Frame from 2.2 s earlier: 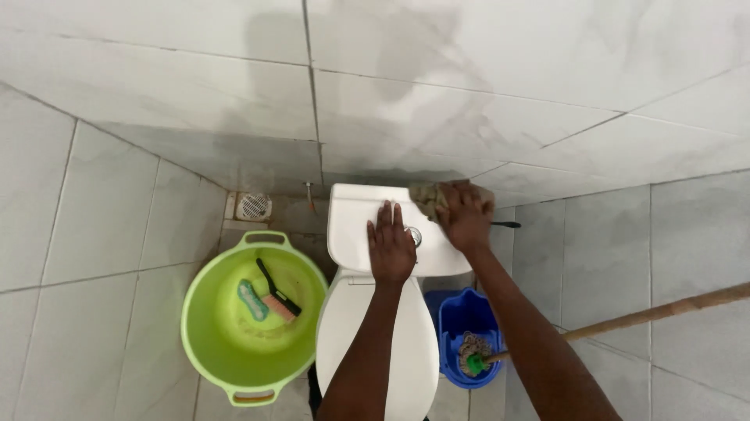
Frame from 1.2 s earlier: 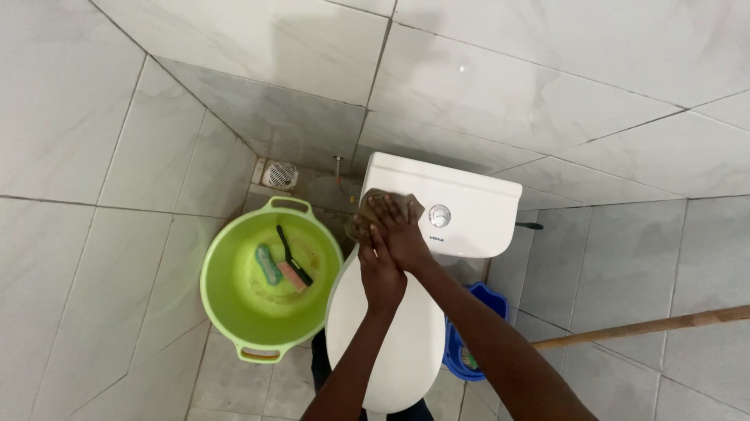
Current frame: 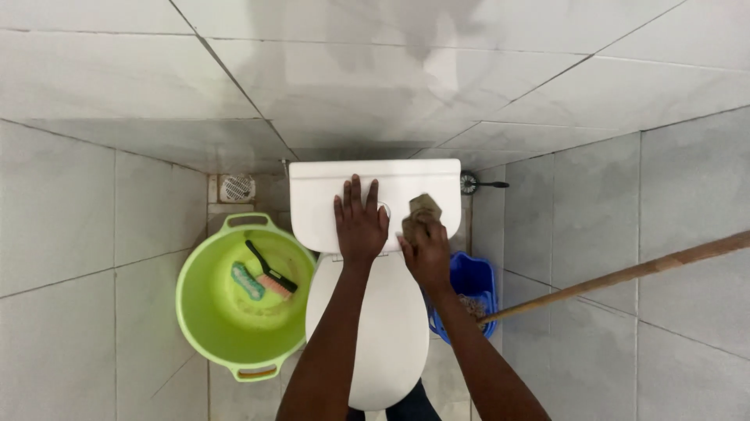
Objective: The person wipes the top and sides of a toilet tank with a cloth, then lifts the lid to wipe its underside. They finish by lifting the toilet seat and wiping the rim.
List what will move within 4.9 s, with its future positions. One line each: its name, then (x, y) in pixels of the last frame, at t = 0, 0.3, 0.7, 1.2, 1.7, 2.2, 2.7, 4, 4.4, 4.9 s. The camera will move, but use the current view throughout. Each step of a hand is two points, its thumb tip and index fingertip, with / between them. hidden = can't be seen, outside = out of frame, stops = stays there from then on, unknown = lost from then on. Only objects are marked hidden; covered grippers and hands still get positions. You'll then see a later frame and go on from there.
olive-brown cleaning cloth: (422, 214) (440, 193) (424, 201) (404, 216) (406, 211) (405, 205) (420, 179) (415, 199) (434, 164) (448, 186)
right hand: (407, 235)/(419, 221) (431, 213)/(428, 207) (416, 220)/(413, 217) (401, 236)/(394, 231) (402, 230)/(397, 227) (400, 225)/(396, 222) (416, 198)/(412, 194) (404, 227)/(403, 216) (423, 167)/(443, 149) (440, 182)/(457, 186)

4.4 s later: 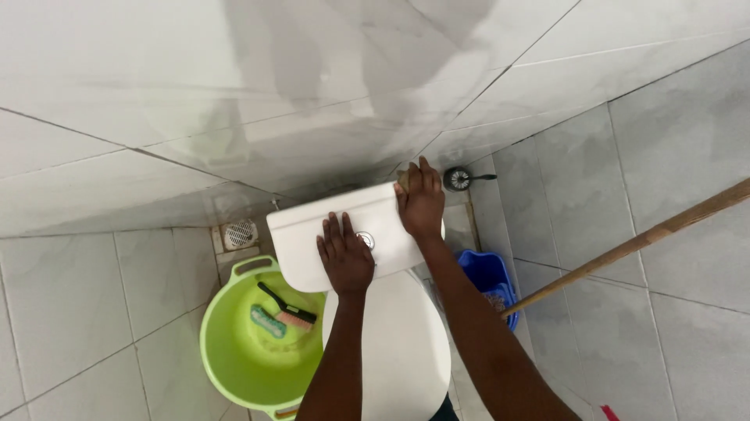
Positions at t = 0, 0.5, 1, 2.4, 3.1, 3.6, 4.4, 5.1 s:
olive-brown cleaning cloth: (407, 179) (427, 195) (418, 273) (432, 178) (387, 222) (369, 240) (431, 208) (397, 217)
right hand: (396, 184)/(412, 163) (418, 194)/(436, 193) (420, 264)/(421, 269) (422, 184)/(431, 178) (396, 230)/(389, 218) (371, 247)/(367, 238) (434, 218)/(436, 215) (407, 223)/(398, 214)

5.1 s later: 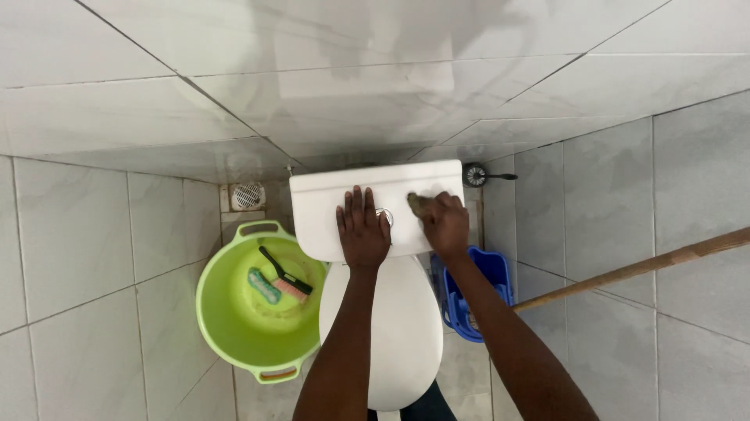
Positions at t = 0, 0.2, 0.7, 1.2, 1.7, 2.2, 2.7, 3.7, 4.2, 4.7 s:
olive-brown cleaning cloth: (418, 205) (412, 213) (398, 230) (393, 216) (396, 215) (456, 180) (421, 177) (440, 273) (441, 197) (471, 210)
right hand: (427, 212)/(420, 202) (419, 222)/(413, 211) (402, 237)/(397, 226) (399, 226)/(393, 214) (399, 220)/(395, 209) (455, 189)/(460, 181) (413, 179)/(439, 155) (438, 264)/(447, 268) (443, 212)/(451, 198) (471, 208)/(473, 203)

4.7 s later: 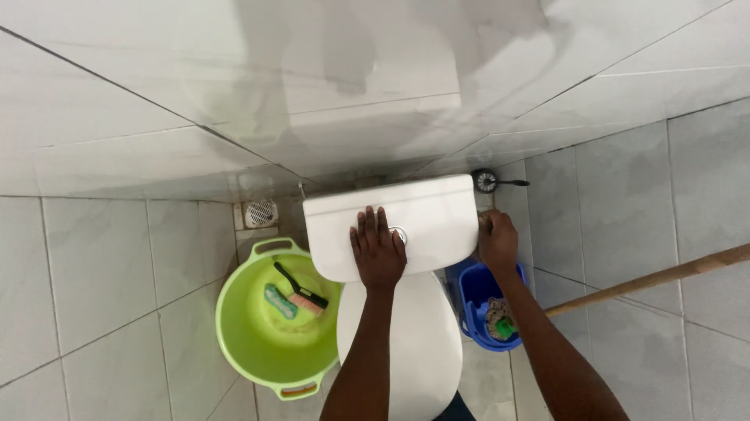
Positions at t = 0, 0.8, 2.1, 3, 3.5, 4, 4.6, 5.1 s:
olive-brown cleaning cloth: (482, 222) (392, 204) (368, 205) (461, 174) (389, 175) (470, 269) (458, 328) (472, 400)
left hand: (394, 233)/(379, 212) (397, 228)/(377, 210) (316, 238)/(307, 230) (321, 236)/(316, 233) (317, 238)/(315, 237) (317, 238)/(311, 237) (338, 254)/(312, 246) (473, 414)/(459, 360)
right hand: (481, 220)/(484, 215) (385, 209)/(378, 193) (371, 207)/(362, 206) (456, 183)/(467, 165) (385, 186)/(388, 171) (476, 240)/(478, 241) (457, 322)/(456, 315) (496, 397)/(472, 361)

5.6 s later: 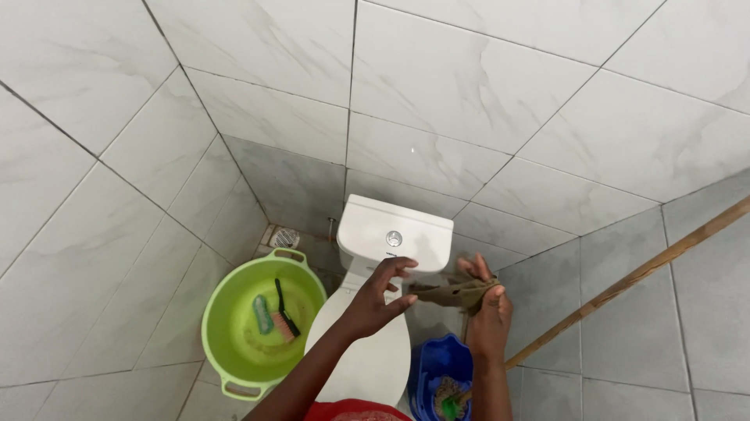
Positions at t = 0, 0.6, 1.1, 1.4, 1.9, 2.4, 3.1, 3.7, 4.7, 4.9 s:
olive-brown cleaning cloth: (457, 292) (421, 305) (424, 323) (392, 302) (401, 286) (406, 308) (409, 296) (398, 310) (400, 299) (394, 263)
left hand: (414, 301)/(412, 266) (408, 299)/(402, 290) (389, 271)/(386, 272) (348, 241)/(388, 243) (380, 302)/(380, 282) (368, 290)/(358, 272) (335, 282)/(336, 274) (333, 267)/(344, 279) (391, 290)/(387, 285) (382, 250)/(379, 246)
right hand: (501, 287)/(479, 258) (491, 301)/(458, 295) (488, 299)/(462, 308) (423, 324)/(419, 311) (468, 302)/(448, 305) (464, 307)/(452, 305) (470, 302)/(487, 300) (458, 297)/(454, 312) (416, 291)/(415, 294) (404, 254)/(405, 257)

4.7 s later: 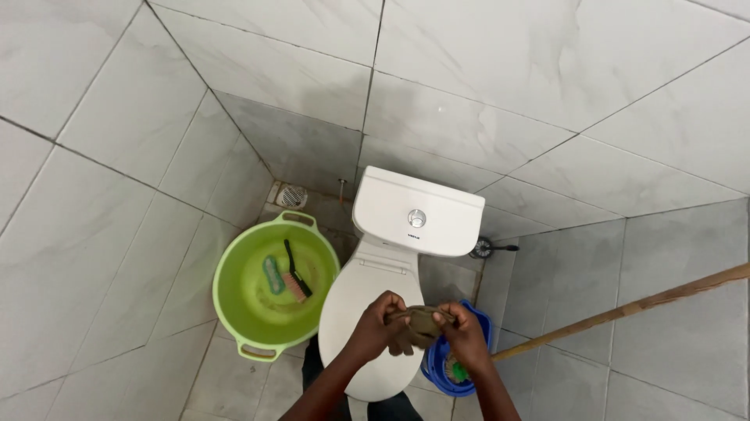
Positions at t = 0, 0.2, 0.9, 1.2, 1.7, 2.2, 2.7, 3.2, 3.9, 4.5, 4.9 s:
olive-brown cleaning cloth: (417, 326) (411, 280) (399, 191) (468, 194) (441, 211) (444, 209) (458, 198) (393, 178) (458, 195) (411, 221) (435, 220)
left hand: (409, 320)/(403, 314) (397, 265)/(394, 259) (361, 187)/(354, 190) (358, 179)/(350, 184) (357, 179)/(350, 185) (361, 179)/(342, 176) (359, 177)/(351, 178) (356, 179)/(350, 180) (358, 180)/(350, 182) (357, 179)/(350, 181) (391, 204)/(383, 187)
right hand: (435, 314)/(433, 315) (422, 268)/(423, 270) (377, 214)/(384, 189) (447, 196)/(466, 182) (421, 222)/(430, 206) (422, 218)/(431, 205) (464, 182)/(469, 182) (373, 163)/(378, 161) (450, 196)/(464, 184) (393, 230)/(403, 212) (418, 226)/(433, 210)

